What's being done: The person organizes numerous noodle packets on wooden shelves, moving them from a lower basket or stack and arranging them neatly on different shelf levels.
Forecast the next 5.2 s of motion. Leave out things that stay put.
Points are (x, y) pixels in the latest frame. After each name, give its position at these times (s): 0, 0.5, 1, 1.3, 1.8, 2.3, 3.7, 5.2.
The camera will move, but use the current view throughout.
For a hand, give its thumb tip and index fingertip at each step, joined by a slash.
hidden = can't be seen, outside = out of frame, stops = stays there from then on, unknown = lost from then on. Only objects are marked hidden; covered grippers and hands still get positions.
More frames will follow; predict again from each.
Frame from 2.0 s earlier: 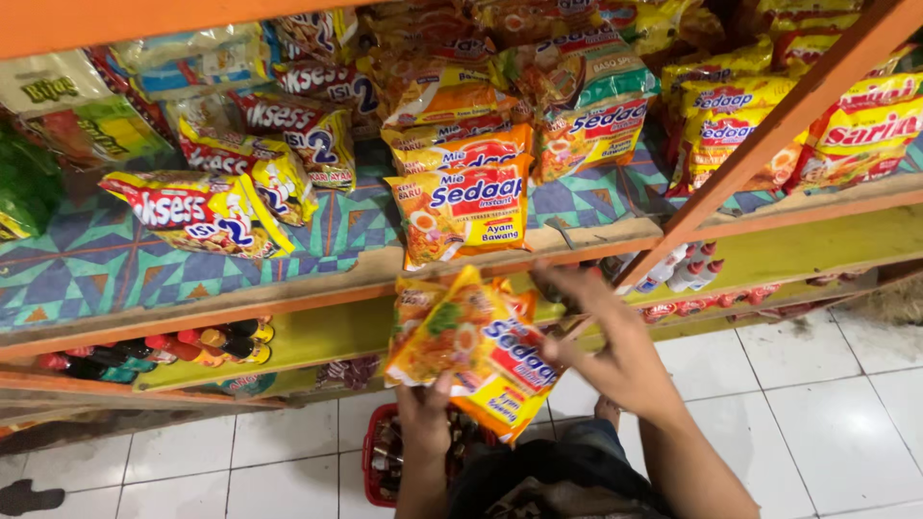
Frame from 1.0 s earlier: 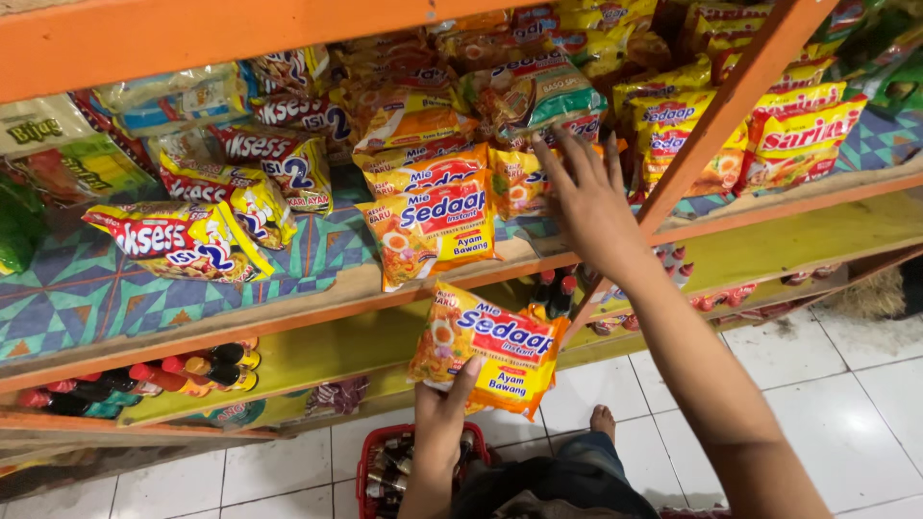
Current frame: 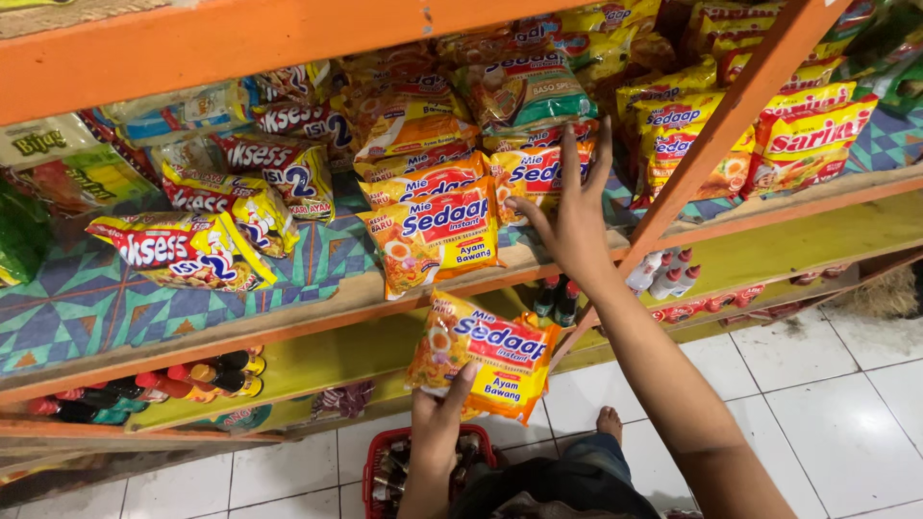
orange Mie Sedaap noodle packet: (545, 176) (552, 148) stops
orange Mie Sedaap noodle packet: (483, 356) (469, 325) (540, 193) (545, 187) (551, 205) (563, 194) stops
orange Mie Sedaap noodle packet: hidden (506, 384) (482, 362) (474, 367) (457, 353) (494, 301) (581, 235) (417, 150)
left hand: (471, 366)/(463, 345) (476, 358)/(455, 325) (479, 363)/(460, 335) (470, 365)/(453, 341) (452, 354)/(431, 327) (431, 317)/(398, 261) (479, 237)/(459, 162) (411, 175)/(371, 140)
right hand: (511, 199)/(574, 123) (510, 367)/(509, 292) (564, 199)/(550, 164) (528, 223)/(540, 166) (509, 260)/(523, 203) (505, 331)/(545, 244) (569, 252)/(670, 183) (446, 173)/(465, 124)

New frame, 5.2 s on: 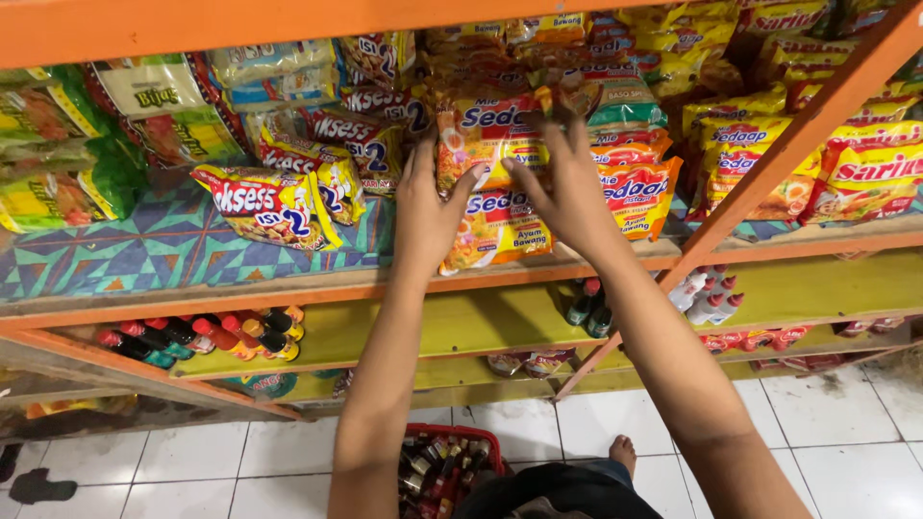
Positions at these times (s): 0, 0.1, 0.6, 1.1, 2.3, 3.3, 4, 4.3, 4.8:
left hand: (479, 165)/(446, 130) (477, 165)/(446, 140) (501, 235)/(471, 140) (511, 242)/(485, 166) (524, 241)/(497, 174) (608, 318)/(593, 256) (885, 313)/(897, 244) outside outside
right hand: (510, 166)/(533, 124) (505, 176)/(528, 126) (516, 185)/(521, 133) (506, 191)/(511, 142) (555, 247)/(579, 200) (638, 288)/(694, 250) outside outside outside

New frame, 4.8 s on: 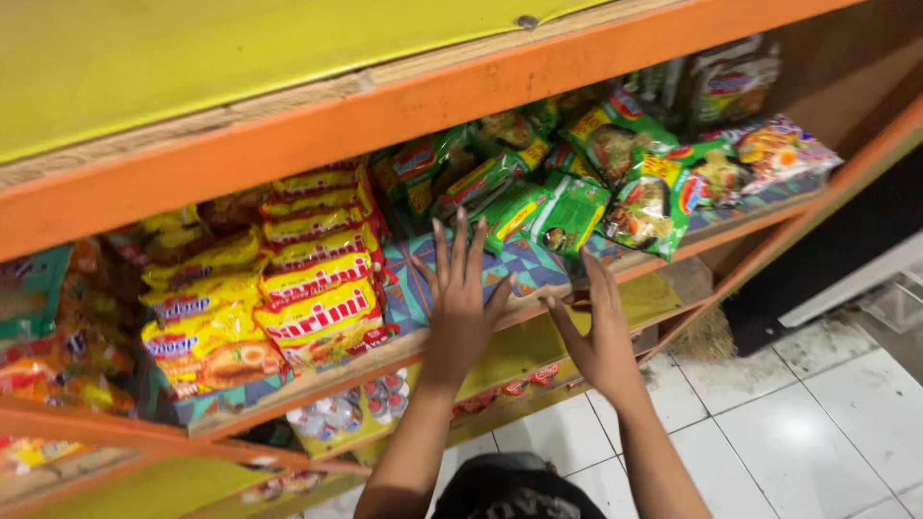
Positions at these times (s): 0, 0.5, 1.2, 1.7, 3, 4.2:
green Indomie Soto Mie packet: (511, 213) (526, 197) (512, 343) (509, 383) (498, 397) (465, 410)
green Indomie Soto Mie packet: (483, 180) (483, 180) (483, 180) (433, 244) (417, 183) (433, 195)
left hand: (516, 276)/(480, 220) (505, 232)/(497, 193) (480, 379)/(455, 363) (476, 410)/(454, 389) (464, 412)/(449, 383) (423, 412)/(395, 388)
right hand: (548, 303)/(586, 247) (557, 247)/(571, 187) (526, 253)/(516, 217) (456, 269)/(435, 246) (415, 195)/(457, 126) (493, 393)/(435, 327)

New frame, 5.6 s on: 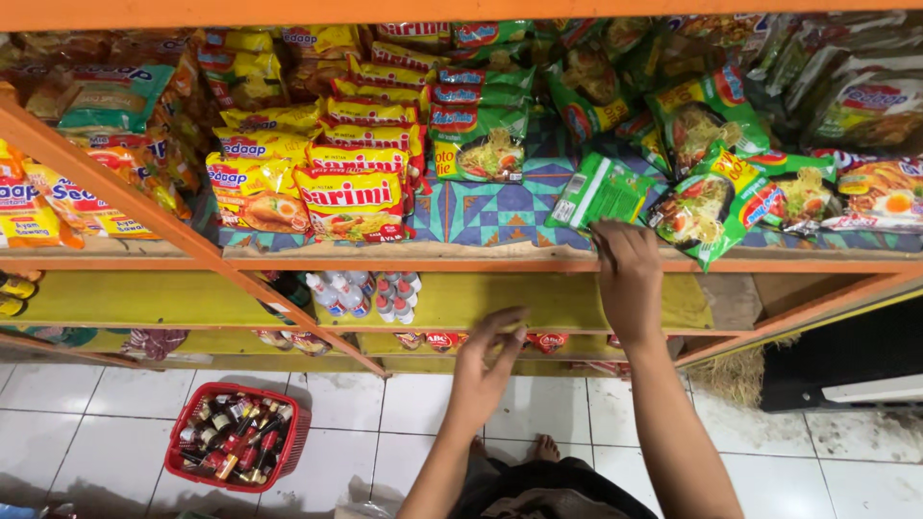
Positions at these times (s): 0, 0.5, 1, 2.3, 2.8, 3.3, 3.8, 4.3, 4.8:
green Indomie Soto Mie packet: (601, 198) (537, 257) (470, 305) (471, 165) (480, 149) (485, 152) stops
green Indomie Soto Mie packet: (712, 206) (712, 206) (712, 206) (712, 206) (712, 206) (712, 206) (722, 197) (619, 231) (507, 297)
left hand: (522, 332)/(524, 311) (492, 348)/(475, 314) (456, 356)/(441, 321) (450, 178)/(416, 141) (461, 167)/(442, 149) (463, 173)/(450, 161) (714, 207)/(666, 151) (621, 269)/(586, 224) (471, 291)/(461, 272)
right hand: (599, 241)/(594, 224) (607, 280)/(612, 272) (523, 315)/(520, 280) (497, 194)/(517, 162) (513, 189)/(508, 156) (610, 238)/(637, 202) (717, 267)/(805, 230) (640, 281)/(663, 237) (548, 299)/(553, 265)

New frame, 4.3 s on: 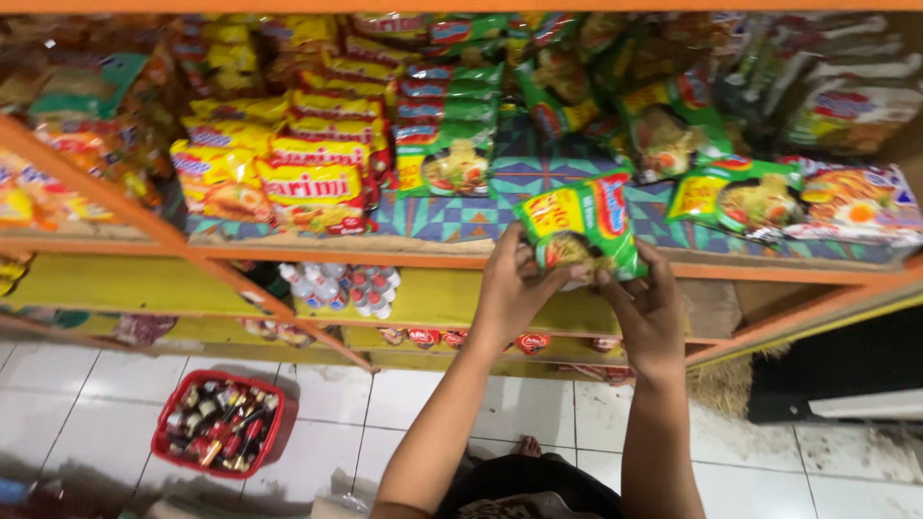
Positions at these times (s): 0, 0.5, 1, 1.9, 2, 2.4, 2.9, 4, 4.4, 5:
green Indomie Soto Mie packet: (581, 231) (467, 293) (446, 213) (437, 171) (443, 172) (440, 180) stops
green Indomie Soto Mie packet: (674, 127) (674, 127) (674, 127) (674, 127) (674, 127) (636, 128) (556, 272) (484, 285) (456, 288) (481, 274)
green Indomie Soto Mie packet: (737, 196) (737, 196) (737, 196) (737, 196) (737, 196) (737, 196) (721, 192) (616, 233) (519, 289) (515, 302)
left hand: (580, 268)/(549, 223) (434, 286)/(427, 267) (409, 218)/(386, 194) (431, 198)/(390, 162) (430, 204)/(395, 170) (548, 237)/(533, 192) (541, 280)/(514, 236) (466, 296)/(437, 268) (454, 304)/(428, 278) (484, 310)/(444, 272)
right hand: (603, 281)/(627, 238) (511, 296)/(517, 263) (494, 220)/(505, 199) (480, 203)/(512, 162) (558, 184)/(597, 151) (632, 169)/(670, 127) (684, 216)/(758, 171) (611, 226)/(668, 192) (543, 285)/(572, 253) (621, 176)/(670, 113)

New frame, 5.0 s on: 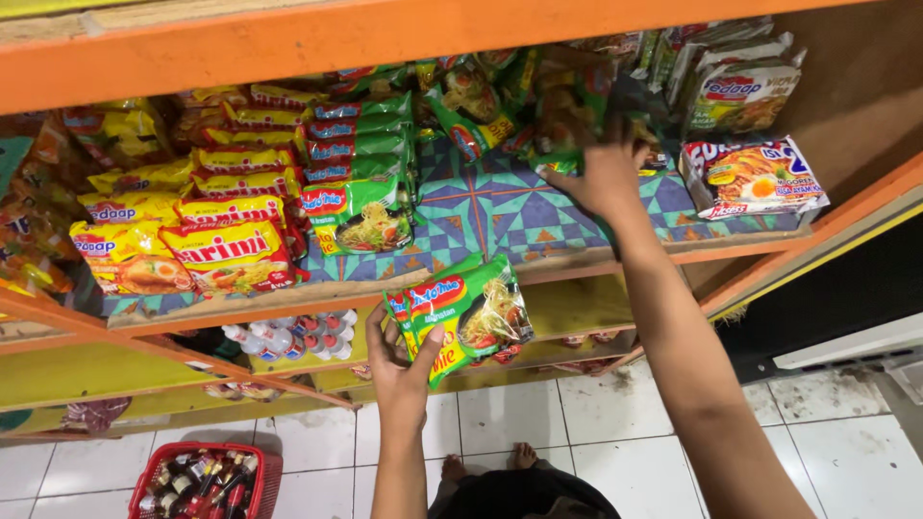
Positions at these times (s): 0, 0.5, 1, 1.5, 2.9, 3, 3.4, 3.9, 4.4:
green Indomie Soto Mie packet: (430, 296) (426, 291) (414, 293) (398, 295) (402, 302) (398, 300) (390, 309) (395, 307) (411, 305)
green Indomie Soto Mie packet: (467, 317) (463, 319) (461, 318) (444, 325) (449, 333) (444, 331) (440, 341) (444, 340) (457, 338)
green Indomie Soto Mie packet: (570, 118) (511, 214) (528, 222) (535, 224) (535, 224) (535, 224) (535, 224) (535, 224) (531, 213)
green Indomie Soto Mie packet: (470, 108) (470, 108) (470, 108) (482, 92) (470, 188) (470, 165) (487, 146) (465, 150) (465, 150)
left hand: (438, 331)/(393, 300) (433, 331)/(389, 301) (429, 331)/(385, 302) (416, 341)/(365, 314) (418, 345)/(370, 317) (416, 345)/(368, 317) (410, 356)/(364, 328) (413, 354)/(369, 325) (426, 353)/(382, 322)
right hand: (550, 177)/(583, 112) (529, 266)/(521, 207) (522, 202)/(542, 174) (482, 147)/(471, 107) (477, 183)/(493, 141) (481, 152)/(494, 124) (532, 126)/(535, 120) (518, 176)/(526, 137) (533, 233)/(522, 155)

